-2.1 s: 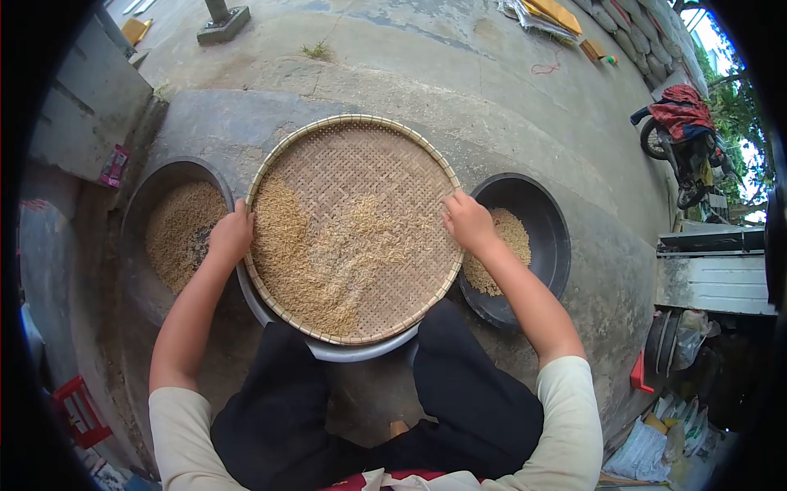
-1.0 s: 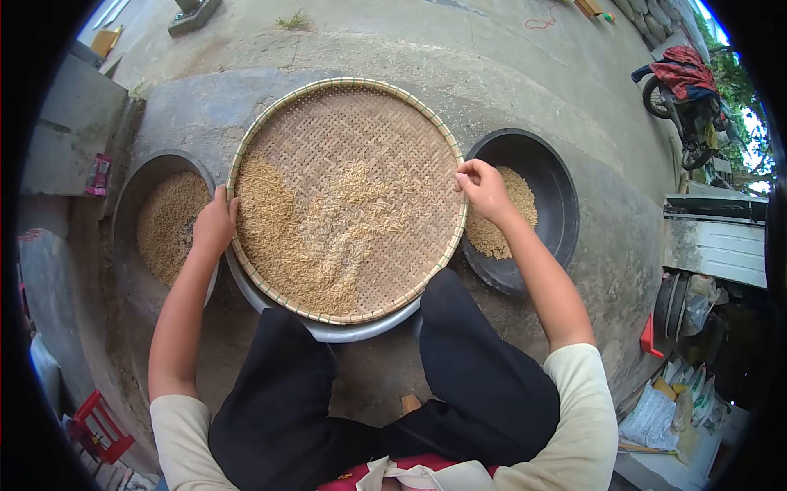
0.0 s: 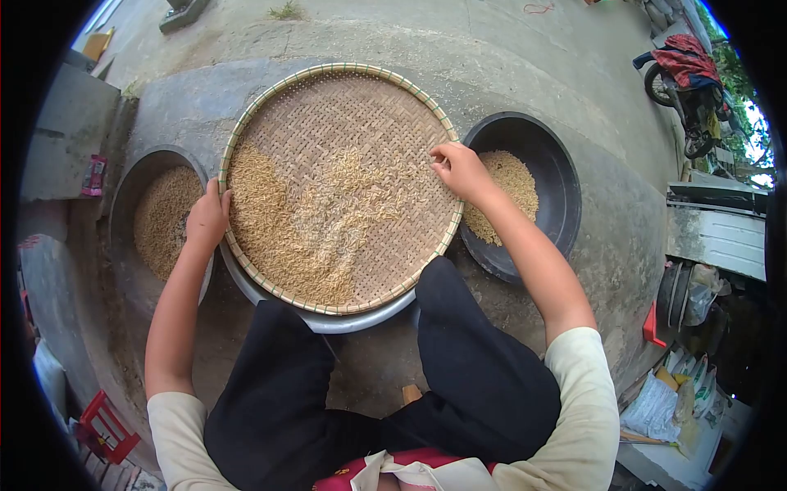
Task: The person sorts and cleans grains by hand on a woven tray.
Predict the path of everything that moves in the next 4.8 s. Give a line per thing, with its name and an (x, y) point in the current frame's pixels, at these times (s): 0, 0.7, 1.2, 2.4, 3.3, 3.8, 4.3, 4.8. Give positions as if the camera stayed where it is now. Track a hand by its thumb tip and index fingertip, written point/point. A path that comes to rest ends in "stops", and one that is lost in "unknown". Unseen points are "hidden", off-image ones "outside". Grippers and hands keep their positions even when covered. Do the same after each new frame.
pinch of grains: hidden (424, 169) (512, 176) hidden hidden hidden hidden hidden
pinch of grains: hidden hidden hidden hidden (421, 179) (510, 173) hidden hidden
right hand: (434, 166)/(434, 156) (426, 173)/(432, 169) (510, 178)/(512, 176) (498, 175)/(501, 171) (421, 183)/(426, 179) (505, 173)/(514, 166) (418, 179)/(424, 167) (423, 169)/(423, 166)

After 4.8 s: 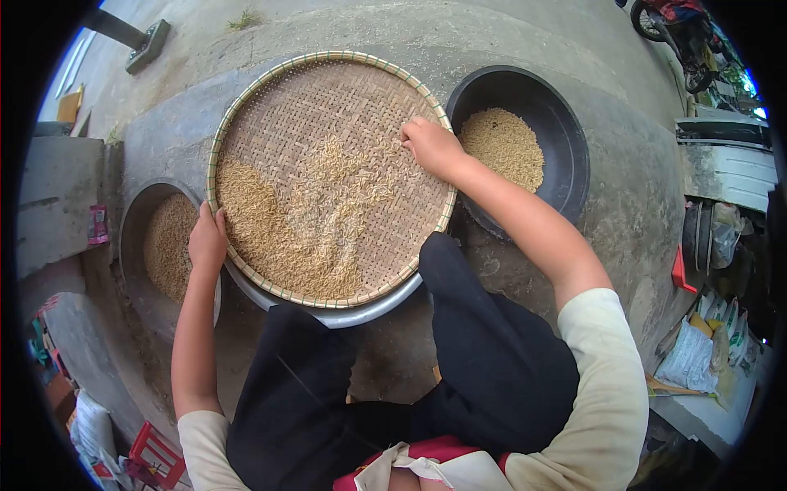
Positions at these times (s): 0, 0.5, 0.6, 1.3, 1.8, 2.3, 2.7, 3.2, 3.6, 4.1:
pinch of grains: (401, 141) (452, 131) (503, 131) hidden hidden hidden hidden hidden hidden hidden
right hand: (408, 143)/(407, 139) (456, 134)/(458, 131) (496, 141)/(499, 138) (417, 142)/(415, 140) (410, 136)/(410, 131) (430, 134)/(427, 132) (474, 138)/(473, 132) (400, 153)/(402, 147) stops

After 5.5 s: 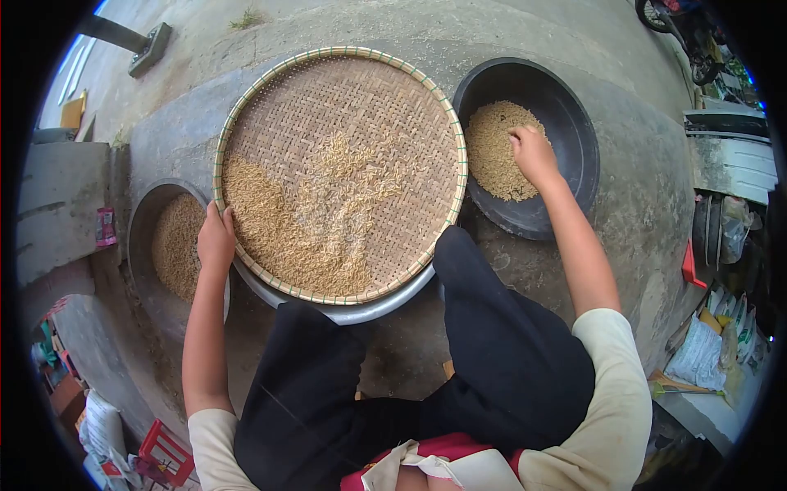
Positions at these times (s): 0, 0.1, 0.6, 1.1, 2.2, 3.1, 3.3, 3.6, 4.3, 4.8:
pinch of grains: hidden hidden (413, 153) (413, 152) (402, 155) (432, 136) (505, 135) hidden hidden hidden
right hand: (511, 140)/(511, 136) (488, 131)/(487, 123) (419, 157)/(417, 152) (416, 158)/(417, 152) (409, 159)/(409, 153) (438, 140)/(440, 136) (500, 134)/(504, 131) (446, 144)/(449, 135) (400, 160)/(405, 156) (469, 130)/(474, 127)

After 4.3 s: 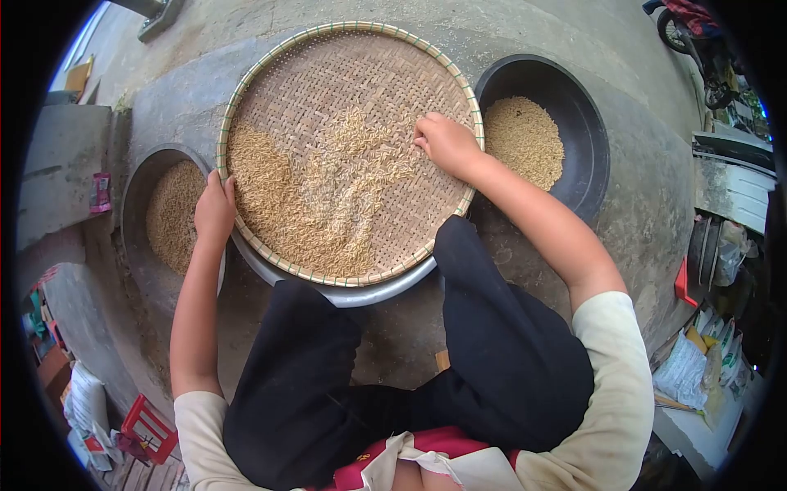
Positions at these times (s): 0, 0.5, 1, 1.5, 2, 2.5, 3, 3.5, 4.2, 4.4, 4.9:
pinch of grains: hidden hidden hidden hidden hidden (435, 146) (433, 149) (506, 131) hidden hidden hidden
right hand: (417, 143)/(422, 139) (491, 120)/(496, 118) (440, 138)/(447, 129) (429, 140)/(437, 138) (460, 147)/(461, 139) (438, 149)/(440, 146) (439, 150)/(441, 149) (502, 136)/(503, 133) (434, 158)/(438, 153) (434, 156)/(436, 152) (435, 135)/(436, 124)

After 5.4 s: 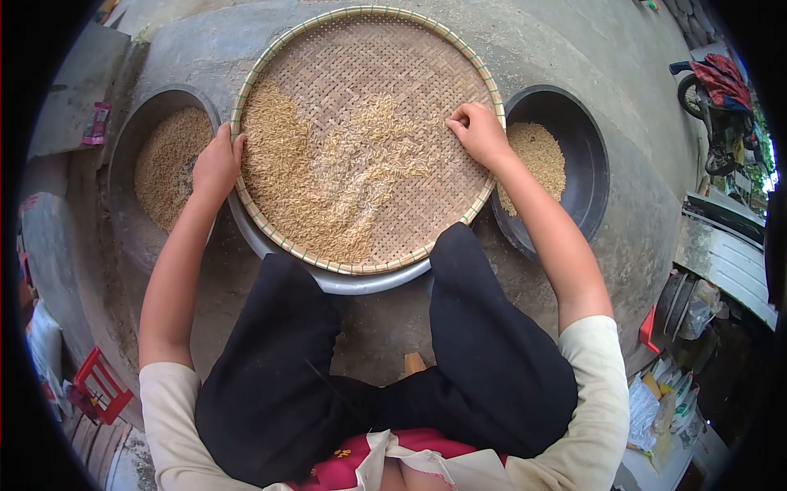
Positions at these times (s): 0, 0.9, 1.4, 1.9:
pinch of grains: (449, 120) (440, 123) (545, 156) hidden
right hand: (449, 123)/(457, 123) (445, 127)/(451, 123) (544, 152)/(547, 151) (444, 125)/(446, 114)

